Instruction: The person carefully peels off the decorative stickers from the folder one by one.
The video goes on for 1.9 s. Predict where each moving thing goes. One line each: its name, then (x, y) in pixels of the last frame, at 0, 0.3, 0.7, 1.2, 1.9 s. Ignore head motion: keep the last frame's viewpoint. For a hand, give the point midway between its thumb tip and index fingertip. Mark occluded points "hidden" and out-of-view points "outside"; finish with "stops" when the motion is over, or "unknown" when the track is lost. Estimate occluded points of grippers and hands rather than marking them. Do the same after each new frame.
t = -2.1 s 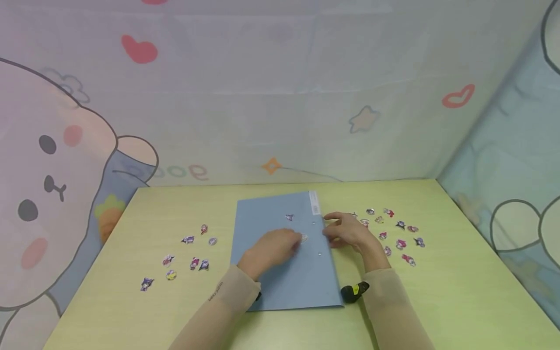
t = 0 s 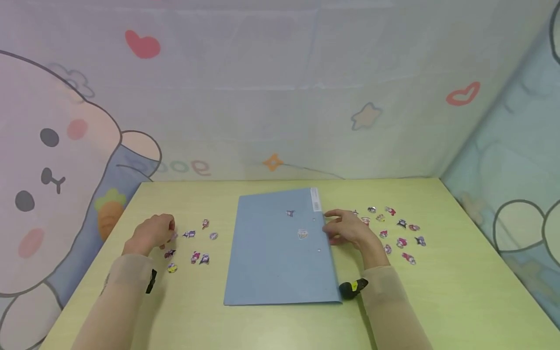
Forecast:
left hand: (189, 230) (188, 230) (185, 229) (203, 217) (275, 202)

